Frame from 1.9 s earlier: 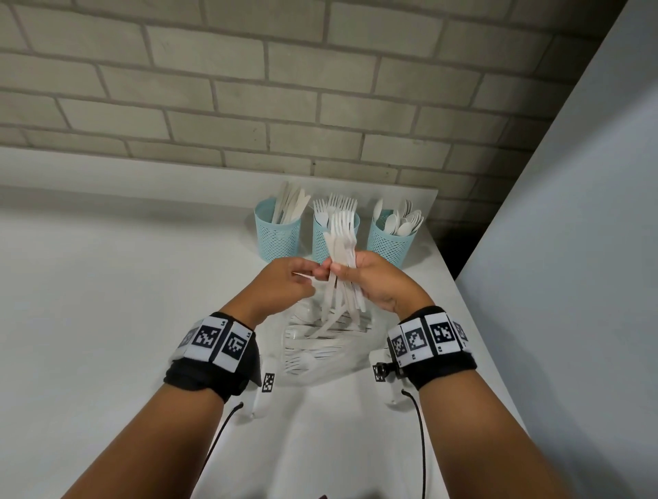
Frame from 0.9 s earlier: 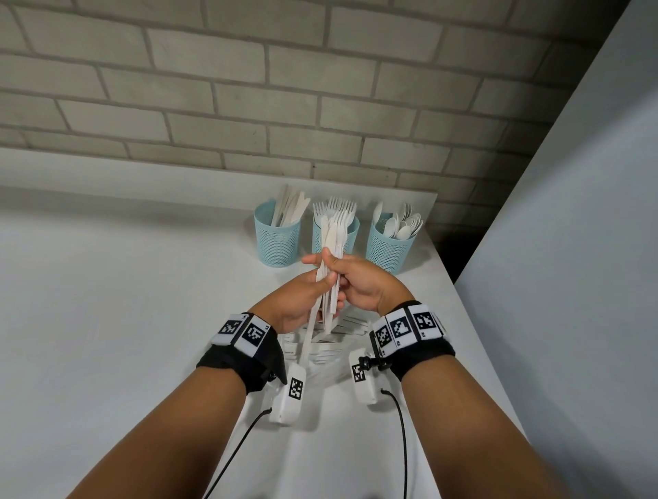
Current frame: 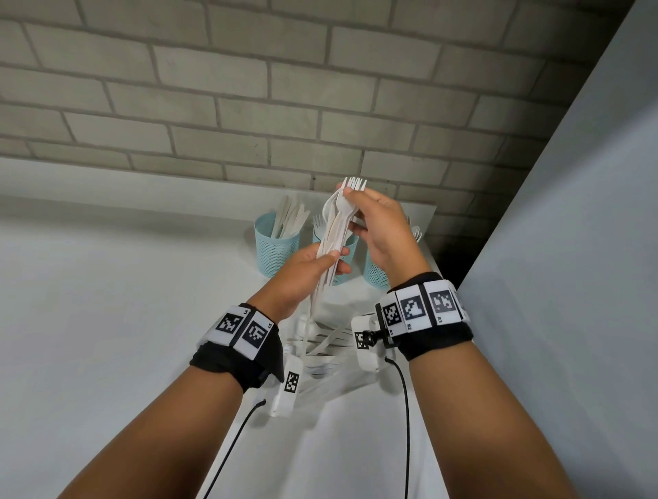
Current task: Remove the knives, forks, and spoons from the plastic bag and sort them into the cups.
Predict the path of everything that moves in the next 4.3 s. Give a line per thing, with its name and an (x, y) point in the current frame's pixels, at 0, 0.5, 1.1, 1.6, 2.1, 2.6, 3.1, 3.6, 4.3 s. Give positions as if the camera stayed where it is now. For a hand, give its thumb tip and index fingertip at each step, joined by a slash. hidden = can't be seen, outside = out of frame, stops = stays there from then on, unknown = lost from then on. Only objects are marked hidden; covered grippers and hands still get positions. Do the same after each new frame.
bunch of white plastic forks: (338, 228) (360, 193) (353, 218) hidden hidden hidden hidden hidden hidden
white plastic fork: hidden (305, 223) (306, 251) (302, 251) (307, 259) (356, 177) (350, 201) hidden hidden
pair of white plastic knives: hidden (311, 246) (306, 265) (306, 271) (312, 274) (303, 267) (289, 272) (287, 270) (321, 196)
white plastic knife: (311, 321) (300, 335) stops
left hand: (336, 247)/(350, 247) (321, 233)/(334, 240) (309, 253)/(323, 253) (314, 257)/(322, 258) (320, 262)/(325, 258) (307, 258)/(319, 261) (291, 264)/(304, 257) (290, 257)/(297, 252) (271, 256)/(265, 265)
right hand: (346, 192)/(337, 187) (383, 155)/(371, 152) (349, 206)/(354, 199) (335, 191)/(335, 181) (319, 217)/(309, 220) (399, 150)/(393, 146) (371, 179)/(371, 169) (336, 216)/(338, 203) (336, 169)/(340, 176)

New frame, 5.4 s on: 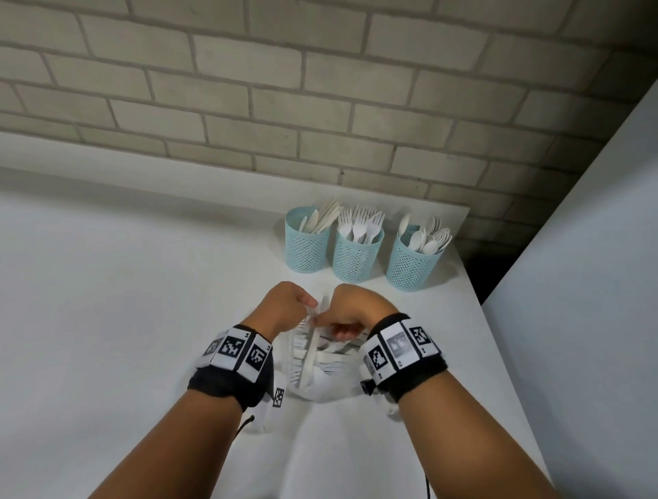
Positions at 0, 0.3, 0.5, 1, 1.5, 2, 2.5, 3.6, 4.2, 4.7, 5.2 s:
white plastic knife: (311, 350) (335, 342) hidden hidden hidden hidden hidden hidden hidden hidden hidden
white plastic knife: hidden hidden hidden hidden hidden hidden hidden (350, 313) (350, 318) (369, 285) (365, 296)
white plastic spoon: hidden hidden hidden hidden hidden hidden (331, 321) (338, 302) (333, 304) (330, 306) (325, 298)
left hand: (292, 309)/(312, 305) (297, 307)/(311, 293) (298, 297)/(304, 283) (293, 293)/(310, 291) (310, 306)/(319, 300) (299, 305)/(320, 296) (297, 310)/(317, 304) (344, 301)/(355, 307) (346, 305)/(354, 304) (337, 302)/(344, 304) (341, 301)/(341, 304)
right hand: (311, 322)/(331, 330) (320, 309)/(328, 313) (326, 331)/(336, 342) (313, 329)/(321, 311) (316, 333)/(325, 318) (313, 340)/(322, 330) (318, 350)/(324, 325) (325, 269)/(313, 272) (341, 257)/(328, 283) (354, 245)/(346, 255) (327, 258)/(345, 257)

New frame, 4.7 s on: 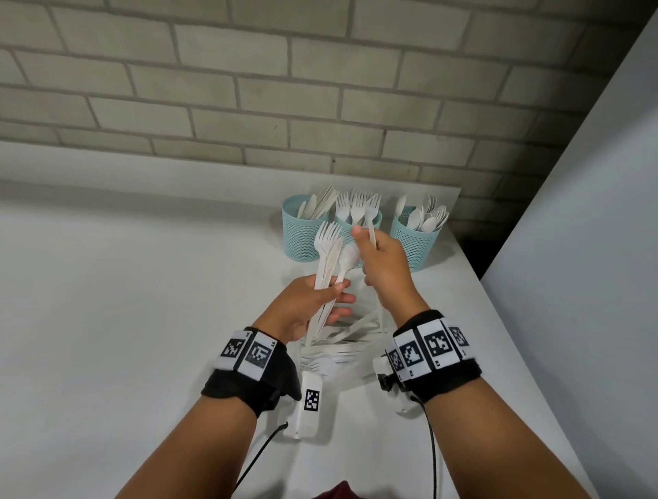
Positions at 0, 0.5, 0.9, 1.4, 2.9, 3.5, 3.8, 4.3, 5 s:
few white plastic forks: (323, 273) (323, 270) (323, 266) (315, 265) (285, 239) (340, 257) (346, 252) (340, 245) (346, 255)
white plastic knife: (374, 262) (371, 274) (369, 272) (355, 268) hidden hidden hidden hidden hidden
white plastic knife: (328, 283) (331, 280) (335, 280) (343, 251) hidden hidden hidden hidden hidden
white plastic spoon: (337, 286) (332, 278) (328, 272) (322, 265) (305, 251) (378, 243) (437, 188) hidden hidden
left hand: (345, 282)/(352, 283) (348, 281)/(348, 284) (343, 268)/(348, 284) (330, 257)/(336, 274) (301, 245)/(308, 241) (344, 260)/(357, 263) (345, 255)/(362, 257) (339, 249)/(356, 249) (350, 255)/(364, 263)
right hand: (357, 223)/(349, 235) (331, 239)/(348, 238) (344, 236)/(347, 241) (354, 229)/(345, 230) (315, 176)/(310, 163) (398, 197)/(387, 203) (470, 145)/(458, 156) (415, 205)/(413, 201) (349, 224)/(342, 221)

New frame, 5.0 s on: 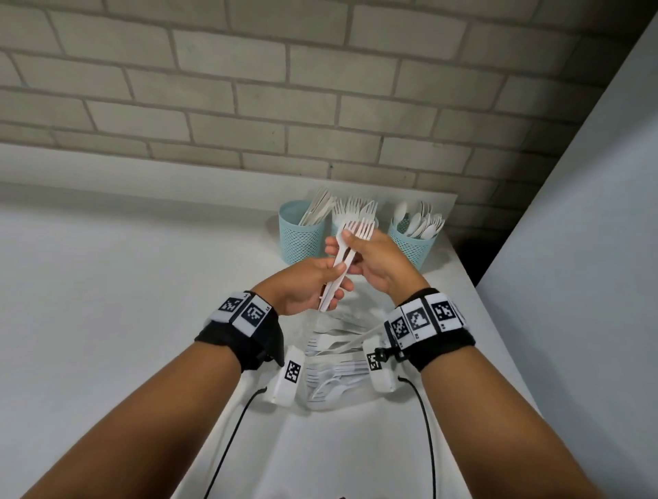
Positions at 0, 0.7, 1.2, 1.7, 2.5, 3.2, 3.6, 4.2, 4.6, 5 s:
clear plastic bag of cutlery: (344, 362) (344, 362) (349, 352) (331, 371) (334, 368) (336, 366) (346, 360) stops
few white plastic forks: (342, 262) (378, 201) hidden hidden hidden hidden hidden hidden hidden hidden
white plastic spoon: hidden hidden hidden hidden hidden hidden (358, 293) (353, 260) stops
left hand: (345, 263)/(360, 272) (337, 315)/(330, 293) (305, 304)/(331, 317) (312, 335)/(328, 304) (323, 326)/(341, 312) (311, 319)/(332, 307) (311, 315)/(325, 303) (342, 274)/(359, 287) (342, 270)/(354, 278) (344, 267)/(357, 276)
right hand: (345, 232)/(338, 229) (397, 167)/(392, 170) (354, 212)/(365, 196) (345, 360)/(346, 339) (318, 354)/(331, 339) (330, 338)/(331, 332) (343, 292)/(337, 301) (333, 239)/(322, 244) (333, 238)/(315, 251) (354, 218)/(354, 213)

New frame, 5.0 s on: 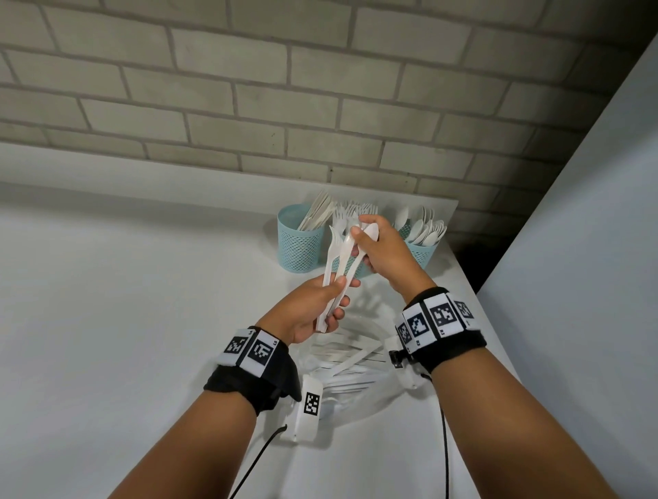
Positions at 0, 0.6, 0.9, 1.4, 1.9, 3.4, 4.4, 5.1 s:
clear plastic bag of cutlery: (352, 370) (352, 370) (352, 370) (352, 370) (352, 370) (342, 369) (336, 375) (332, 380)
white plastic spoon: (353, 268) (425, 215) hidden hidden hidden hidden hidden hidden
white plastic fork: (330, 270) (339, 258) (333, 254) (327, 256) (372, 200) hidden hidden hidden
white plastic knife: (340, 270) (348, 268) (344, 265) (337, 271) (327, 269) (303, 224) hidden hidden
left hand: (345, 274)/(358, 284) (344, 264)/(363, 277) (343, 265)/(361, 270) (338, 264)/(354, 273) (333, 254)/(339, 275) (307, 319)/(314, 288) (311, 329)/(325, 300) (295, 335)/(321, 308)
right hand: (355, 224)/(354, 218) (458, 173)/(449, 178) (408, 216)/(405, 211) (317, 211)/(329, 206) (408, 145)/(395, 143) (306, 215)/(297, 215) (321, 355)/(326, 333) (330, 358)/(337, 348)

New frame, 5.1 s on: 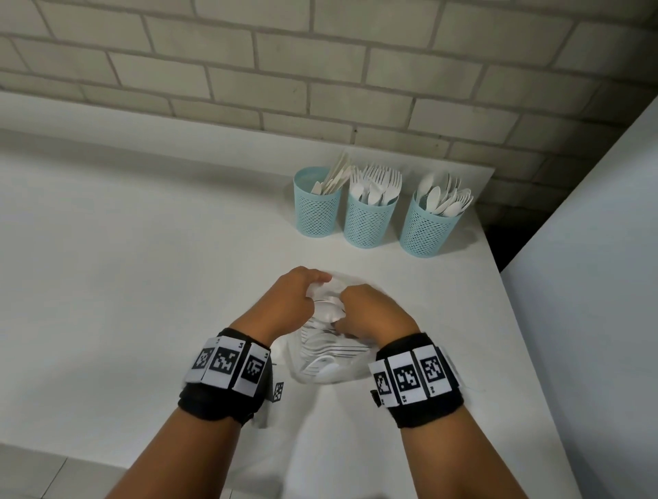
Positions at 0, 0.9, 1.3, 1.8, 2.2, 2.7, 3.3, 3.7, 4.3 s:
clear plastic bag of cutlery: (331, 342) (348, 340) stops
bunch of white plastic spoons: (329, 307) (366, 256) (357, 249) (367, 252) (369, 253) (375, 240) (378, 236) (368, 227) (393, 218)
left hand: (301, 297)/(329, 274) (329, 238)/(350, 247) (357, 257)/(371, 272) (361, 248)/(379, 259) (365, 259)/(373, 247) (372, 261)/(375, 240) (347, 247)/(374, 273) (352, 246)/(365, 251) (352, 231)/(360, 250)
right hand: (334, 322)/(343, 313) (344, 247)/(336, 239) (351, 220)/(341, 216) (372, 221)/(347, 228) (372, 240)/(362, 234) (375, 206)/(379, 215) (372, 190)/(377, 191) (346, 200)/(359, 193) (405, 184)/(421, 163)

